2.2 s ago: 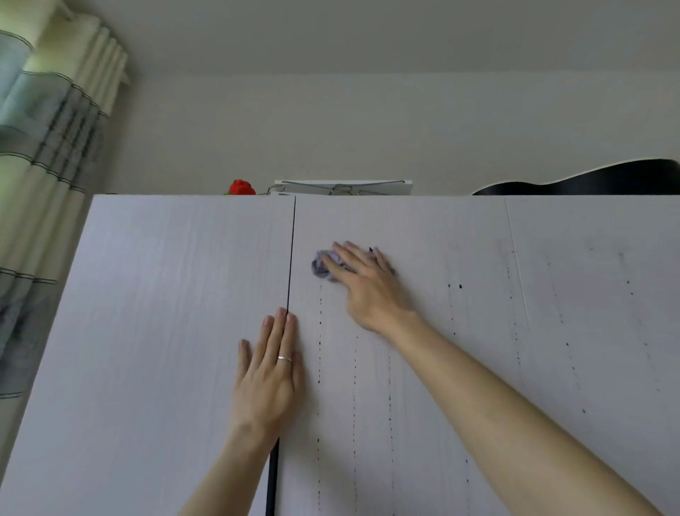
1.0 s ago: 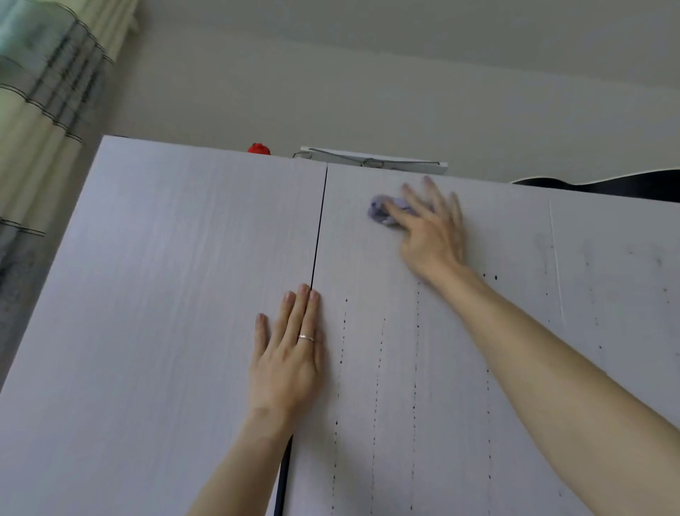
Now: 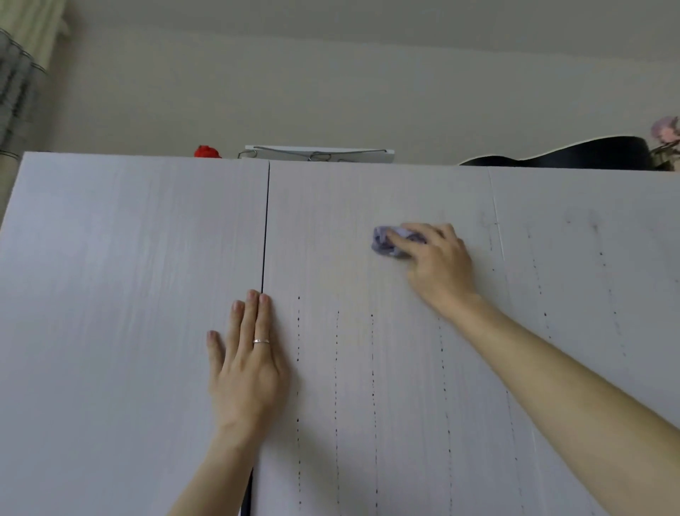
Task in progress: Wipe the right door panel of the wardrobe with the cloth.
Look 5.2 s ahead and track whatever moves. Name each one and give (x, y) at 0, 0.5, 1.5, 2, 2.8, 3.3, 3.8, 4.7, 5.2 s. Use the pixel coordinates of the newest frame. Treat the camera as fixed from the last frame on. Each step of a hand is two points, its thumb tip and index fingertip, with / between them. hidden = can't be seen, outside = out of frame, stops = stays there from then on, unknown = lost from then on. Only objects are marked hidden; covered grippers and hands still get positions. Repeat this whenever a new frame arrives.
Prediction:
crumpled lavender cloth: (395, 240) (420, 263) (460, 289) (451, 262) (422, 333) (393, 360) (374, 343) (340, 259) (321, 303)
left hand: (258, 342)/(255, 297) (265, 337)/(257, 300) (266, 337)/(256, 299) (267, 337)/(257, 297) (261, 384)/(248, 341) (259, 388)/(247, 344) (257, 391)/(246, 347) (260, 409)/(245, 360) (257, 412)/(247, 362)
right hand: (417, 249)/(388, 232) (426, 274)/(407, 261) (452, 300)/(450, 272) (444, 272)/(448, 242) (421, 347)/(413, 311) (392, 374)/(387, 337) (370, 354)/(369, 319) (334, 269)/(337, 240) (313, 313)/(317, 282)

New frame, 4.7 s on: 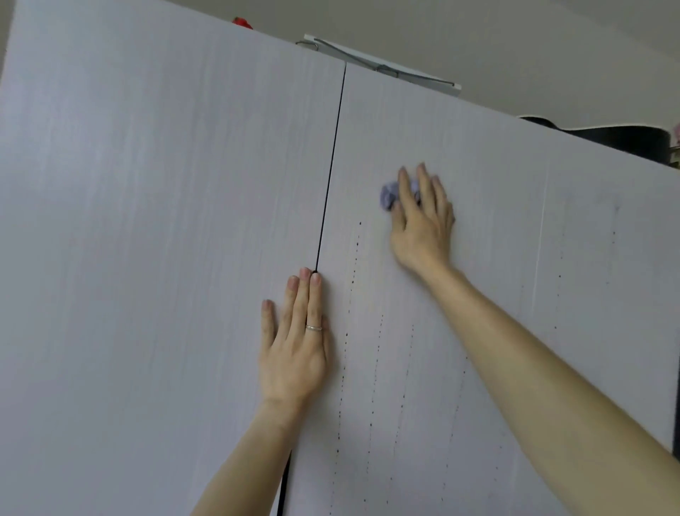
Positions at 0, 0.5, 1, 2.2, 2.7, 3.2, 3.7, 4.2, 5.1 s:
crumpled lavender cloth: (404, 194) (381, 234) (352, 327) (416, 327) (438, 320) (437, 314) (451, 347) (477, 325) (482, 335)
left hand: (310, 323)/(304, 276) (308, 324)/(305, 278) (301, 332)/(299, 287) (298, 334)/(298, 288) (310, 337)/(300, 290) (313, 337)/(302, 291) (313, 337)/(299, 291) (311, 337)/(299, 294) (310, 362)/(298, 317)
right hand: (397, 203)/(403, 173) (374, 242)/(377, 213) (347, 338)/(341, 302) (413, 336)/(416, 302) (434, 328)/(429, 298) (437, 323)/(431, 292) (450, 356)/(444, 324) (475, 336)/(476, 305) (477, 344)/(475, 313)

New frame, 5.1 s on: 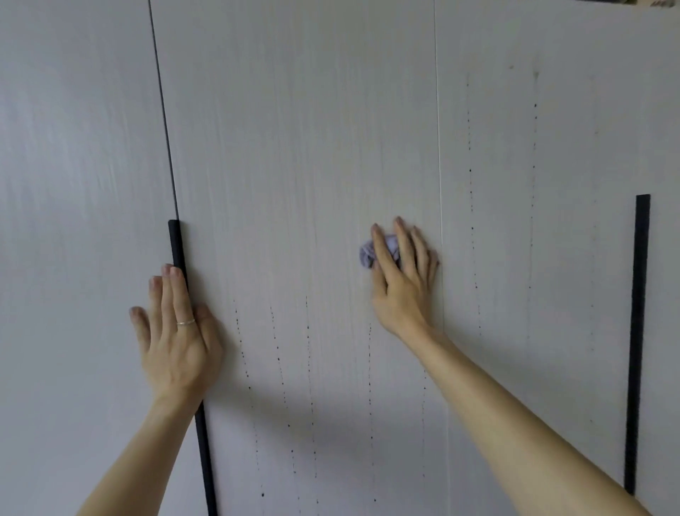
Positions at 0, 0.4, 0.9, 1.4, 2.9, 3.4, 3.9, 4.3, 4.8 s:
crumpled lavender cloth: (384, 251) (361, 315) (320, 278) (291, 227) (258, 380) (290, 376) (342, 301) (365, 296) (397, 379)
left hand: (193, 311)/(167, 270) (191, 319)/(167, 280) (191, 319)/(166, 280) (191, 332)/(170, 291) (196, 381)/(181, 345) (192, 381)/(176, 346) (211, 379)/(178, 346) stops
right hand: (377, 262)/(376, 231) (352, 328)/(351, 296) (308, 296)/(310, 260) (274, 244)/(285, 205) (251, 395)/(241, 359) (278, 389)/(283, 351) (329, 314)/(338, 281) (353, 303)/(362, 271) (386, 390)/(388, 355)

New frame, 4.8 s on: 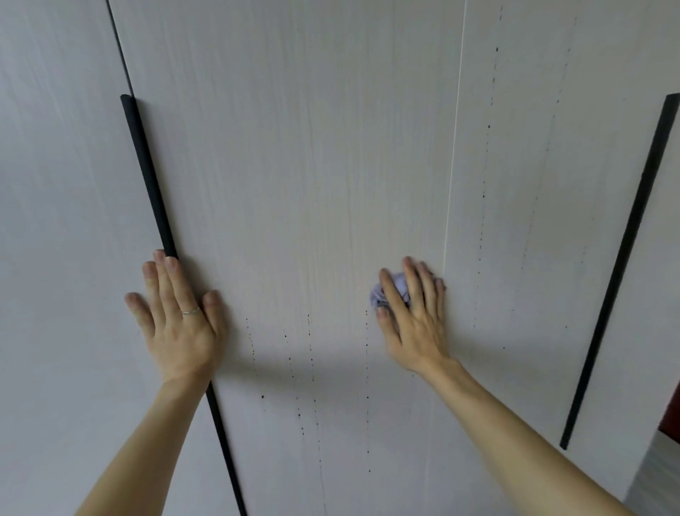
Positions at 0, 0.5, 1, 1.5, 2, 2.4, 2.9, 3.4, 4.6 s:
crumpled lavender cloth: (395, 291) (382, 280) (377, 204) (337, 210) (309, 361) (257, 202) (258, 372) (238, 310) (230, 243)
left hand: (199, 293)/(156, 262) (199, 293)/(156, 260) (200, 291)/(156, 261) (199, 288)/(156, 260) (201, 291)/(159, 260) (203, 314)/(168, 278) (205, 360)/(180, 322) (199, 365)/(181, 324) (200, 363)/(182, 321)
right hand: (383, 302)/(386, 268) (365, 292)/(376, 256) (363, 216)/(374, 179) (318, 222)/(328, 183) (295, 378)/(294, 344) (239, 215)/(249, 173) (247, 382)/(244, 349) (233, 319)/(228, 287) (222, 254)/(221, 218)

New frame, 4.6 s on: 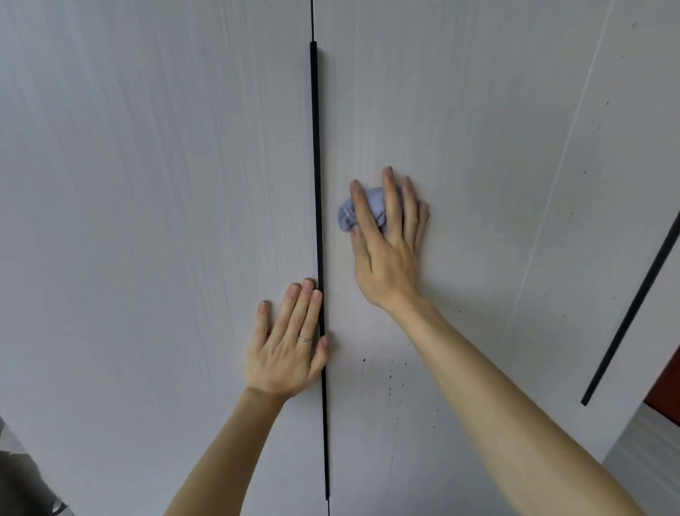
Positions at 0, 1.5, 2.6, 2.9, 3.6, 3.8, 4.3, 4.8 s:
crumpled lavender cloth: (369, 209) (488, 287) (448, 307) (404, 336) (367, 386) (390, 350) (395, 359) (440, 356)
left hand: (320, 327)/(310, 286) (314, 404)/(312, 351) (315, 413)/(316, 376) (324, 403)/(317, 380) (313, 411)/(317, 397) (311, 420)/(318, 408) (312, 432)/(315, 410) (314, 453)/(317, 423)
right hand: (361, 220)/(360, 183) (472, 299)/(478, 268) (437, 315)/(442, 285) (401, 344)/(398, 320) (364, 391)/(359, 381) (385, 354)/(387, 340) (398, 364)/(390, 357) (442, 362)/(436, 353)

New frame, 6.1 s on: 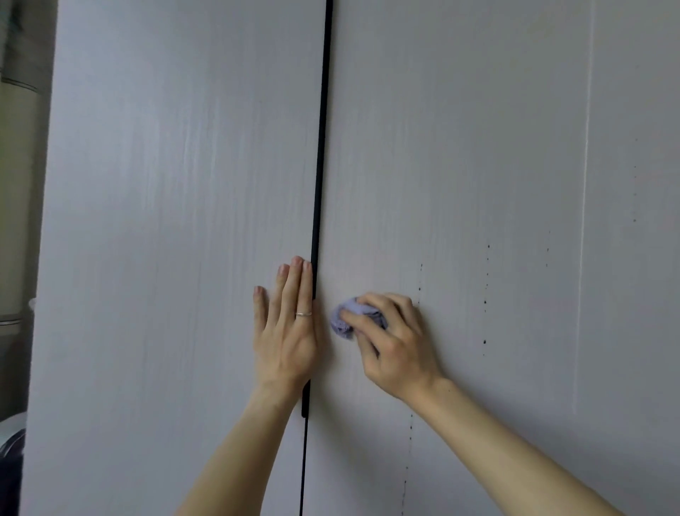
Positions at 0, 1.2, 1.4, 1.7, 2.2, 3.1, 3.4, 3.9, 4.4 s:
crumpled lavender cloth: (357, 318) (350, 410) (380, 260) (412, 248) (432, 247) (453, 216) (471, 354) (496, 251) (501, 330)
left hand: (305, 301)/(296, 264) (290, 318)/(292, 271) (292, 320)/(294, 274) (291, 321)/(295, 272) (307, 346)/(327, 286) (343, 341)/(328, 298) (384, 337)/(381, 289) (420, 332)/(406, 284) (451, 324)/(425, 274)
right hand: (362, 320)/(348, 307) (364, 413)/(340, 405) (389, 268)/(374, 254) (423, 261)/(407, 244) (446, 255)/(425, 241) (463, 226)/(445, 216) (486, 363)/(464, 353) (513, 262)/(492, 247) (512, 345)/(490, 330)

